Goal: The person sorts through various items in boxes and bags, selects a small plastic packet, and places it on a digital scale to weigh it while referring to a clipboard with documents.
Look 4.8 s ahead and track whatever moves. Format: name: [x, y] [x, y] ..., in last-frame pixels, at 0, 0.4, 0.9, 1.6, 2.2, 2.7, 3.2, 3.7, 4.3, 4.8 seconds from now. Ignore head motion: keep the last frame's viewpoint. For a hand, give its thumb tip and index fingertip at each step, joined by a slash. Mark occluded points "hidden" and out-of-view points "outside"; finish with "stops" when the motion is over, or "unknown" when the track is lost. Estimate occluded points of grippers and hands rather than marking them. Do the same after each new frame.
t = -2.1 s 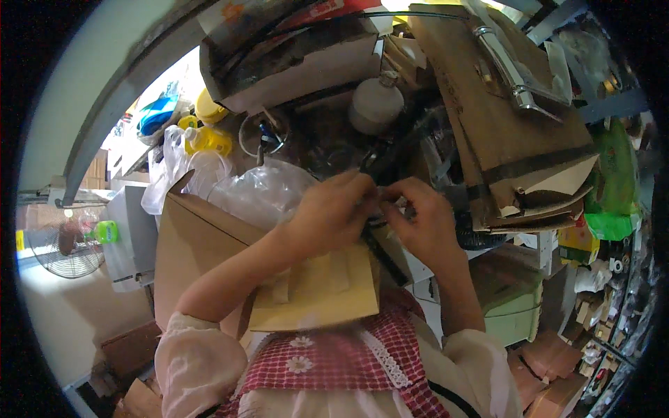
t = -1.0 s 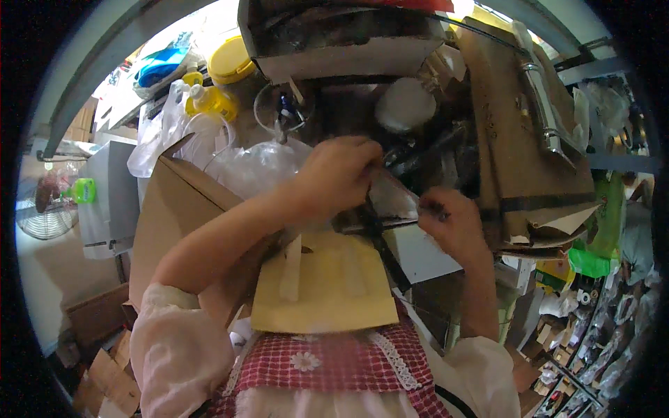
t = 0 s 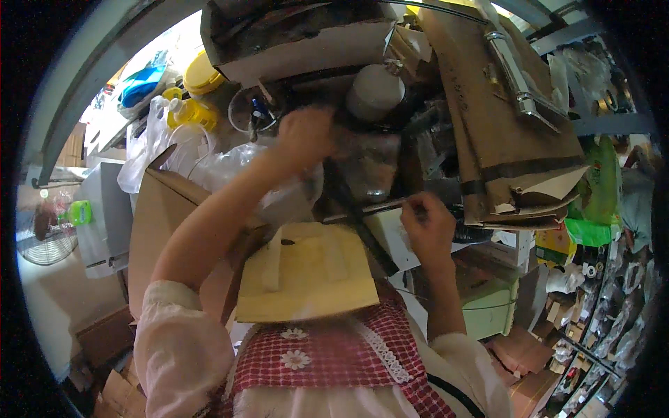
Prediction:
clear zip bag with red strip: [368, 167] [403, 181] hidden hidden [375, 177] stops
yellow paper bag: [307, 272] [307, 272] [307, 272] [307, 272] [307, 272] [329, 273] [346, 286] [442, 288] [402, 283] [402, 283]
long black bar: [359, 222] [359, 222] [359, 222] [359, 222] [354, 231] [354, 203] [395, 165] [371, 150] [371, 150] hidden
large flat cardboard box: [172, 225] [172, 225] [172, 225] [172, 225] [172, 225] [172, 225] [172, 225] [172, 225] [194, 260] [176, 267]
small clear packet of white parts: hidden hidden hidden hidden hidden hidden hidden [504, 310] [333, 300] [394, 306]
left hand: [328, 132]/[330, 120] [430, 143]/[441, 114] [427, 187]/[444, 163] [438, 194]/[456, 164] [273, 191]/[274, 137] [301, 302]/[307, 280] [320, 311]/[325, 297] [428, 284]/[439, 260] [180, 332]/[171, 327] [194, 359]/[199, 343]
right hand: [405, 210]/[411, 202] [478, 232]/[482, 222] [532, 231]/[537, 221] [534, 229]/[546, 217] [385, 277]/[383, 241] [374, 244]/[380, 229] [418, 202]/[429, 186] [532, 284]/[540, 273] [312, 281]/[313, 239] [253, 262]/[259, 227]

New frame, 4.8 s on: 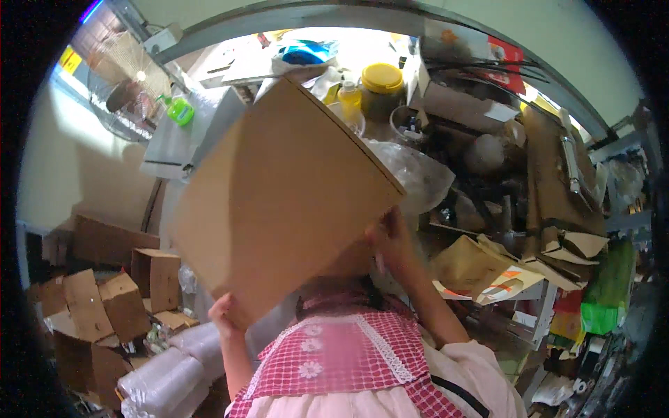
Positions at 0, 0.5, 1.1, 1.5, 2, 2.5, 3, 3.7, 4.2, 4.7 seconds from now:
large flat cardboard box: [284, 199] [486, 172] [458, 194] [460, 181] [453, 179] [453, 179] [453, 179] hidden hidden hidden
small cardboard box: [350, 261] [350, 261] [350, 261] [350, 261] [322, 242] [341, 229] [341, 229] hidden hidden hidden
small clear packet of white parts: [470, 296] [531, 302] [522, 293] hidden hidden hidden [177, 302] [102, 235] [94, 203] [118, 145]
left hand: [218, 300]/[232, 290] [312, 209]/[334, 204] [334, 174]/[355, 182] [361, 175]/[377, 180] [292, 247]/[276, 238] [289, 291]/[286, 272] [180, 304]/[186, 298] [103, 243]/[104, 238] [93, 209]/[93, 208] [109, 190]/[111, 189]
right hand: [370, 225]/[379, 205] [564, 272]/[556, 252] [511, 292]/[543, 264] [525, 294]/[525, 286] [529, 276]/[534, 263] [432, 310]/[445, 296] [179, 291]/[178, 280] [101, 227]/[100, 221] [93, 202]/[96, 201] [117, 145]/[119, 144]

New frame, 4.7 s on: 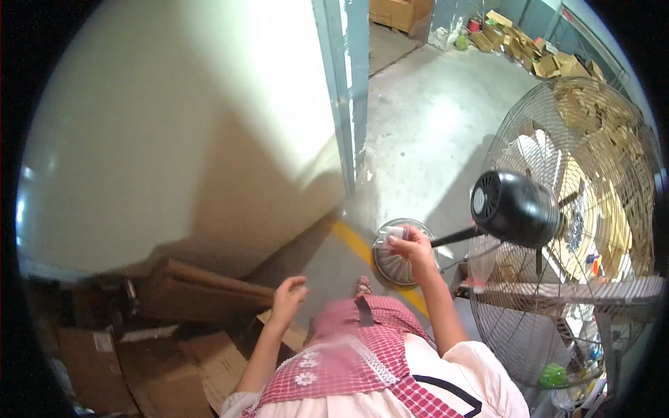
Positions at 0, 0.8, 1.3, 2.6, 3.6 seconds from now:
small clear packet of white parts: [393, 236] [441, 184] [465, 123] [559, 122] [615, 130]
left hand: [304, 289]/[305, 281] [303, 192]/[301, 194] [391, 102]/[389, 105] [521, 62]/[519, 63] [614, 128]/[614, 129]
right hand: [392, 239]/[392, 232] [438, 183]/[440, 186] [465, 122]/[463, 122] [565, 123]/[561, 126] [619, 131]/[618, 135]

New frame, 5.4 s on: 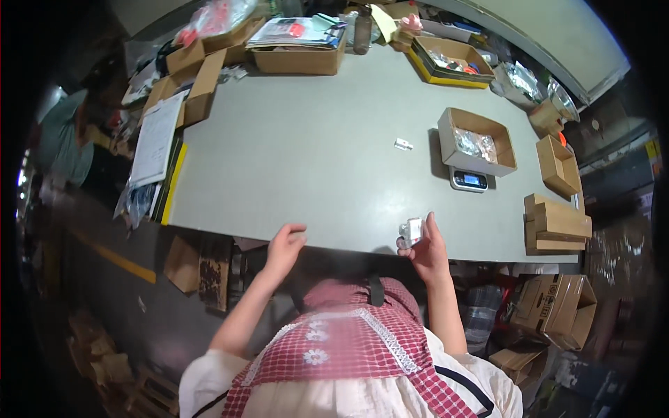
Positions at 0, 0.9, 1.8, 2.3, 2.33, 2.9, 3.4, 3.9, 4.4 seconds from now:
small clear packet of white parts: [410, 233] [422, 210] [422, 210] [423, 208] [423, 208] [422, 207] [422, 208] [427, 209] [428, 206]
small white part with red tip: [402, 144] [414, 138] [363, 154] [354, 157] [354, 156] [357, 161] [351, 157] [293, 188] [272, 196]
left hand: [302, 238]/[303, 229] [393, 163]/[392, 152] [331, 184]/[330, 164] [329, 181]/[326, 168] [329, 181]/[326, 168] [329, 182]/[332, 172] [331, 179]/[331, 170] [293, 208]/[291, 196] [282, 207]/[282, 198]
right hand: [429, 215]/[410, 222] [421, 204]/[420, 202] [420, 206]/[419, 202] [422, 202]/[421, 200] [422, 202]/[421, 200] [421, 201]/[420, 199] [421, 202]/[420, 200] [428, 200]/[427, 200] [431, 190]/[433, 195]

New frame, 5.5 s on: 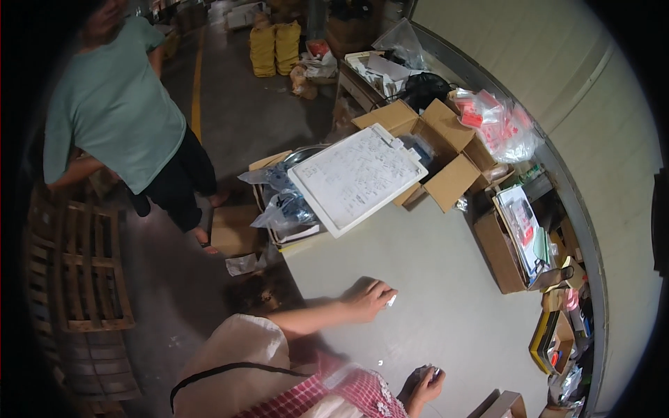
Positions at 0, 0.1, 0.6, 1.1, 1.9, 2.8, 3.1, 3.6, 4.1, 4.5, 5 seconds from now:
small clear packet of white parts: [430, 373] [430, 373] [430, 374] [429, 374] [428, 375] [428, 376] [437, 356] [369, 255] [438, 310] [454, 346] [427, 371]
small white part with red tip: [391, 300] [392, 301] [398, 298] [402, 297] [404, 293] [401, 280] [402, 280] hidden hidden hidden [395, 273]
white clipboard: [358, 178] [358, 178] [358, 178] [358, 178] [358, 178] [358, 178] [358, 178] [358, 179] [425, 220] [451, 282] [446, 304]
paper sheet with dense handwriting: [358, 178] [358, 178] [358, 178] [358, 178] [358, 178] [358, 178] [358, 178] [358, 179] [425, 218] [454, 279] [453, 304]
left hand: [385, 305]/[395, 292] [387, 305]/[397, 293] [393, 303]/[401, 293] [393, 302]/[405, 291] [399, 303]/[409, 284] [395, 290]/[403, 274] [396, 289]/[404, 273] [405, 294]/[410, 279] [402, 292]/[410, 279] [376, 288]/[383, 275] [402, 314]/[416, 305]
right hand: [433, 368]/[435, 370] [433, 369]/[435, 371] [433, 369]/[436, 372] [434, 370]/[437, 372] [434, 371]/[438, 372] [436, 372]/[439, 373] [448, 347]/[442, 349] [367, 219]/[356, 234] [441, 283]/[431, 278] [462, 321]/[451, 321] [426, 353]/[429, 354]

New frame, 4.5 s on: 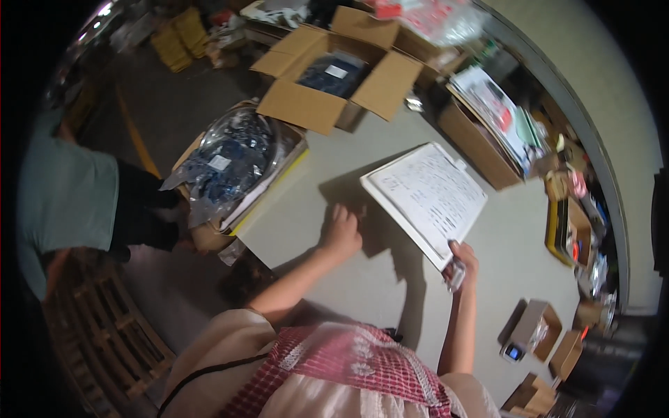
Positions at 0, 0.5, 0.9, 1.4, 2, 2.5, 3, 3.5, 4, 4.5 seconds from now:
small clear packet of white parts: [455, 274] [436, 306] [433, 309] [436, 333] [436, 333] [438, 331] [438, 332] [437, 331] [429, 326] [434, 315]
white clipboard: [426, 202] [428, 228] [421, 268] stops
paper sheet with dense handwriting: [426, 200] [432, 229] [436, 239] [429, 207] [429, 228] [429, 228] [429, 228] [433, 221] [438, 231] [444, 213]
paper sheet with black dot diagrams: hidden hidden hidden [417, 263] [416, 265] [419, 230] [414, 258] stops
left hand: [351, 230]/[353, 214] [384, 253]/[395, 239] [403, 274]/[417, 261] [395, 157]/[399, 162] [376, 288]/[392, 273] [384, 229]/[385, 234] [386, 236]/[386, 244] [380, 199]/[383, 199] [387, 202]/[389, 203] [381, 202]/[387, 198]
right hand: [455, 243]/[444, 244] [428, 287]/[431, 286] [429, 290]/[429, 287] [431, 314]/[435, 314] [432, 313]/[433, 314] [435, 311]/[434, 311] [436, 312]/[433, 311] [436, 310]/[432, 309] [434, 309]/[432, 309] [443, 309]/[447, 306]

